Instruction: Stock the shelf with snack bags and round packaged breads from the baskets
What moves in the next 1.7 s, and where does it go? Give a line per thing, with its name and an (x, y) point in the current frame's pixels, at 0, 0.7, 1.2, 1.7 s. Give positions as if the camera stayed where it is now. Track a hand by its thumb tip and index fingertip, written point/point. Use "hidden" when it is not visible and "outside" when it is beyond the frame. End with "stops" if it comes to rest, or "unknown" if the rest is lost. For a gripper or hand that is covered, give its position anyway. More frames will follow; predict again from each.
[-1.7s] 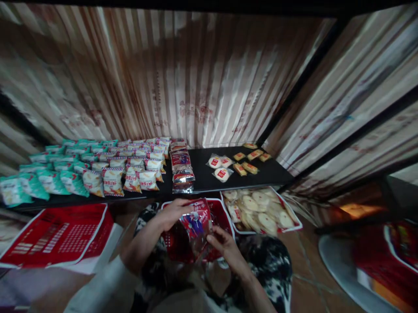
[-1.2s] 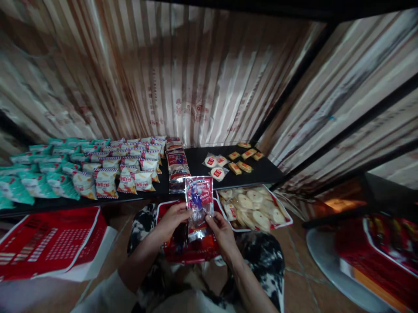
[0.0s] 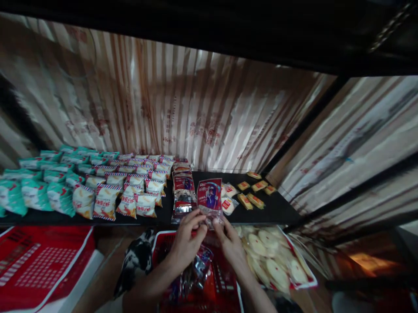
red and silver snack bag: (210, 202) (187, 165) (183, 166) (182, 167)
left hand: (206, 225)/(207, 217) (184, 177)/(188, 172) (184, 177)/(187, 175) (184, 179)/(185, 177)
right hand: (213, 219)/(209, 213) (193, 166)/(192, 167) (191, 170)/(190, 171) (190, 173)/(190, 171)

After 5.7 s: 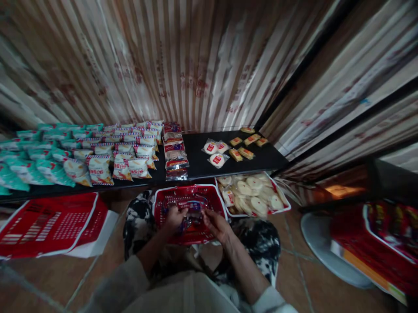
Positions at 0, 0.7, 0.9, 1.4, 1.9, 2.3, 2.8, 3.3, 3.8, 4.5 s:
red and silver snack bag: (191, 211) (203, 195) (202, 174) (179, 142) (172, 139) (171, 140) (170, 136) (166, 129) (164, 130) (163, 135)
left hand: (189, 209)/(190, 208) (201, 189)/(202, 186) (199, 183)/(199, 177) (181, 157)/(180, 154) (174, 151)/(172, 146) (173, 153)/(173, 147) (174, 155)/(172, 149) (167, 148)/(172, 145) (171, 153)/(173, 143) (174, 157)/(177, 150)
right hand: (204, 211)/(205, 209) (210, 192)/(207, 189) (210, 175)/(209, 173) (185, 137)/(188, 137) (179, 138)/(180, 135) (179, 140)/(181, 135) (168, 141)/(169, 135) (171, 142)/(171, 137) (173, 141)/(172, 137) (167, 131)/(168, 128)

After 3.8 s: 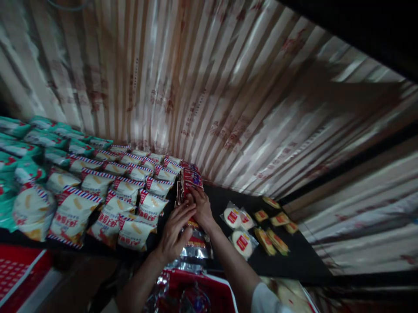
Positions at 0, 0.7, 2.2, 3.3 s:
red and silver snack bag: (192, 189) (190, 197) stops
left hand: (191, 228)/(197, 210) (193, 235)/(200, 223) (195, 234)/(202, 222) (187, 232)/(193, 212)
right hand: (190, 195)/(188, 187) (186, 178)/(186, 173) (185, 178)/(187, 172) (223, 189)/(215, 188)

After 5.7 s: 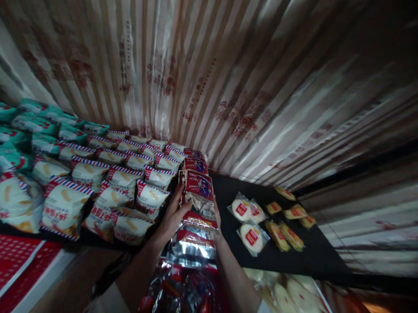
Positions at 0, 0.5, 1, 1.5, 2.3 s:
left hand: (190, 201)/(187, 184) (186, 200)/(184, 183) (183, 196)/(179, 181) (183, 195)/(181, 182) (182, 192)/(185, 181)

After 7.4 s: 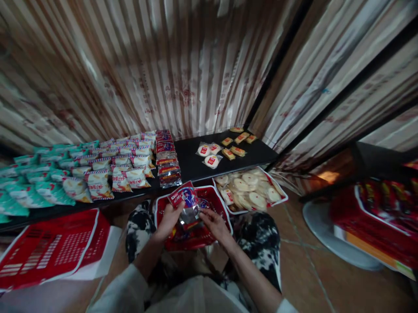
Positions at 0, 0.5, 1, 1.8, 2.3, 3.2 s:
red and silver snack bag: (187, 204) (189, 199) (189, 189) (164, 151) (165, 154) (163, 151)
left hand: (186, 201)/(185, 204) (187, 193)/(188, 194) (186, 196)/(188, 193) (161, 163)/(160, 155) (161, 166)/(163, 159) (162, 168)/(162, 160)
right hand: (199, 214)/(199, 211) (199, 208)/(194, 211) (198, 191)/(195, 193) (172, 149)/(171, 156) (173, 154)/(172, 156) (154, 153)/(158, 147)

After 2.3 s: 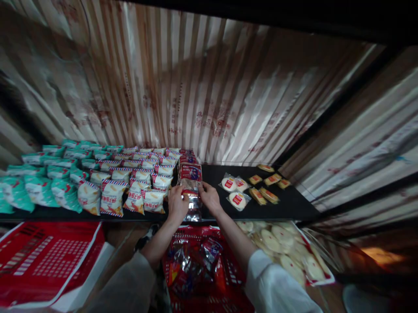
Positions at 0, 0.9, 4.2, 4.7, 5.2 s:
red and silver snack bag: hidden hidden (214, 266) (222, 265) (229, 251)
left hand: (184, 195)/(186, 186) (185, 197)/(185, 187) (201, 271)/(199, 272) (211, 262)/(207, 265) (216, 264)/(210, 242)
right hand: (200, 184)/(196, 185) (178, 176)/(182, 170) unknown

